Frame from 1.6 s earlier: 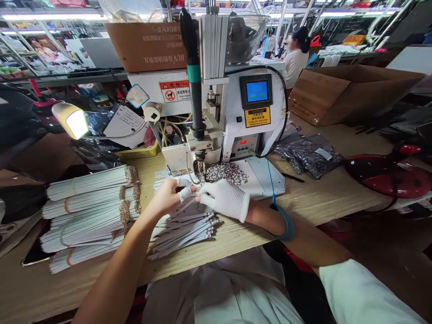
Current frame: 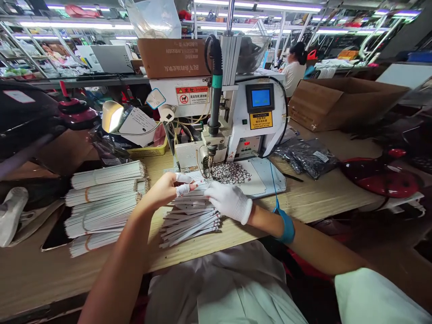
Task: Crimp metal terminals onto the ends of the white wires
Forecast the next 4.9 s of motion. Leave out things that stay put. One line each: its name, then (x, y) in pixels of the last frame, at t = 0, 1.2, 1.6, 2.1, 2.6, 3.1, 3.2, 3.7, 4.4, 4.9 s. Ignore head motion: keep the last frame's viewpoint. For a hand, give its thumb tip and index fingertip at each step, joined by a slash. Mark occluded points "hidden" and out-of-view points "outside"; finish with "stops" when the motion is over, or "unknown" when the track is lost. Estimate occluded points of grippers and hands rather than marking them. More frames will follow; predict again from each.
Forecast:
white wire: (196, 187) (198, 205) hidden hidden hidden hidden hidden hidden hidden hidden
small metal terminal: hidden hidden hidden hidden (217, 168) (213, 174) stops
left hand: (197, 189)/(192, 194) (195, 201)/(197, 193) (191, 187)/(194, 188) (199, 186)/(201, 189) (205, 184)/(202, 188) (207, 183)/(202, 188) (207, 183)/(203, 187) (206, 183)/(204, 186) (205, 182)/(201, 187) (203, 183)/(200, 187)
right hand: (210, 194)/(207, 196) (220, 200)/(222, 205) (229, 191)/(228, 193) (219, 177)/(215, 176) (220, 169)/(220, 169) (215, 177)/(215, 173) stops

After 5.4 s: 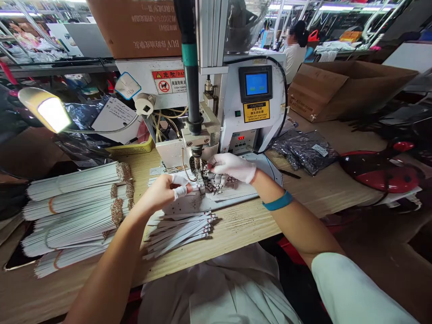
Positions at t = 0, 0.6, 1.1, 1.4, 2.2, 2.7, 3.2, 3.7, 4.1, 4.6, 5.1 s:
white wire: (191, 187) (191, 204) hidden hidden hidden hidden hidden hidden hidden hidden hidden
small metal terminal: hidden hidden hidden (211, 190) (201, 175) (201, 176) (201, 179) (200, 177) hidden hidden hidden
left hand: (190, 192)/(189, 194) (182, 206)/(187, 206) (181, 194)/(184, 197) (182, 191)/(186, 194) (194, 186)/(190, 189) (194, 185)/(191, 189) (193, 185)/(190, 188) (194, 185)/(190, 190) (186, 198)/(190, 196) (179, 193)/(187, 193) (189, 187)/(187, 190)
right hand: (210, 177)/(208, 172) (217, 189)/(212, 191) (213, 190)/(211, 191) (213, 188)/(212, 192) (203, 178)/(202, 174) (202, 179)/(201, 173) (202, 179)/(202, 174) (204, 179)/(203, 174) (212, 187)/(209, 187) (213, 176)/(208, 179) (207, 179)/(204, 176)

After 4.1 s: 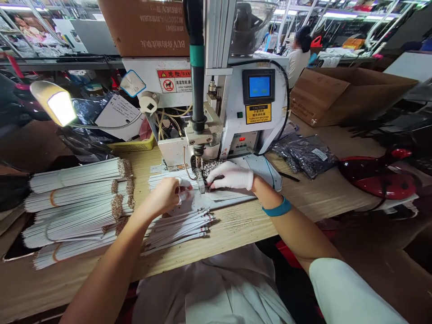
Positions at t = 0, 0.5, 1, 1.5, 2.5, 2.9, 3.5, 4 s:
left hand: (186, 196)/(190, 195) (179, 191)/(187, 191) (189, 185)/(188, 188) stops
right hand: (212, 186)/(209, 186) (214, 175)/(208, 178) (208, 177)/(205, 175) stops

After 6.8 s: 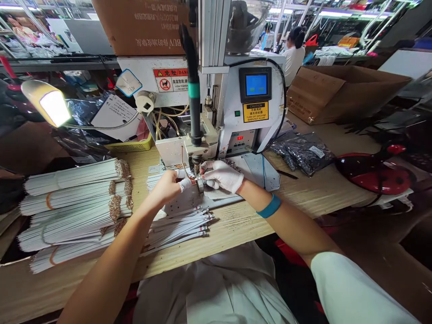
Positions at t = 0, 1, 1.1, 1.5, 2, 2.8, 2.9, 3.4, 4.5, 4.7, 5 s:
white wire: (191, 181) (192, 196) (192, 194) (194, 191) (181, 222) (176, 224) hidden hidden hidden hidden hidden
small metal terminal: hidden hidden hidden hidden hidden hidden hidden (207, 167) (200, 174) stops
left hand: (195, 182)/(190, 187) (194, 198)/(190, 199) (195, 197)/(189, 201) (196, 195)/(187, 201) (182, 194)/(186, 193) (176, 212)/(174, 214) (177, 198)/(178, 199) (178, 186)/(183, 187) (189, 182)/(187, 187) stops
right hand: (201, 177)/(202, 172) (213, 174)/(210, 172) (209, 174)/(208, 174) (201, 187)/(203, 192) (211, 167)/(208, 166) (209, 169)/(208, 169) (209, 166)/(208, 167) (210, 166)/(209, 168) (200, 177)/(202, 172) stops

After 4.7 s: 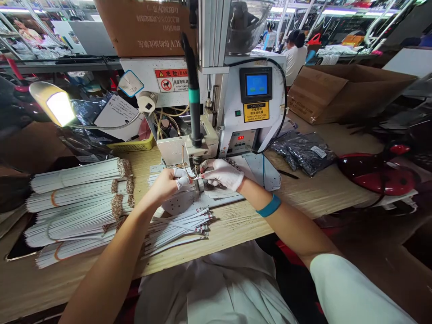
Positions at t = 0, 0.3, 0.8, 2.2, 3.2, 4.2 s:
right hand: (201, 177)/(202, 172) (201, 177)/(202, 172) (201, 176)/(203, 171) (218, 178)/(215, 176) (208, 172)/(207, 171) (201, 176)/(200, 172)

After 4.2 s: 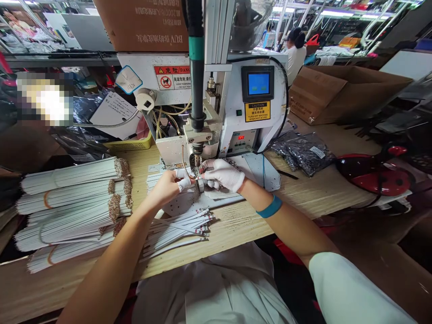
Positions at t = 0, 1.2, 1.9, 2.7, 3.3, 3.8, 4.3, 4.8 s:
white wire: hidden hidden (185, 187) (190, 182) stops
small metal terminal: hidden hidden (212, 181) (202, 173) (200, 174) (202, 175) (201, 175) hidden
left hand: (194, 183)/(191, 186) (192, 182)/(188, 187) (182, 190)/(187, 190) (192, 182)/(192, 181) (193, 182)/(191, 187) (191, 182)/(191, 186) (192, 182)/(191, 186) (192, 185)/(184, 191)
right hand: (201, 177)/(200, 173) (203, 175)/(201, 171) (212, 183)/(212, 183) (203, 176)/(202, 172) (202, 177)/(202, 172) (202, 177)/(202, 171) (202, 177)/(202, 171) (212, 170)/(209, 168)

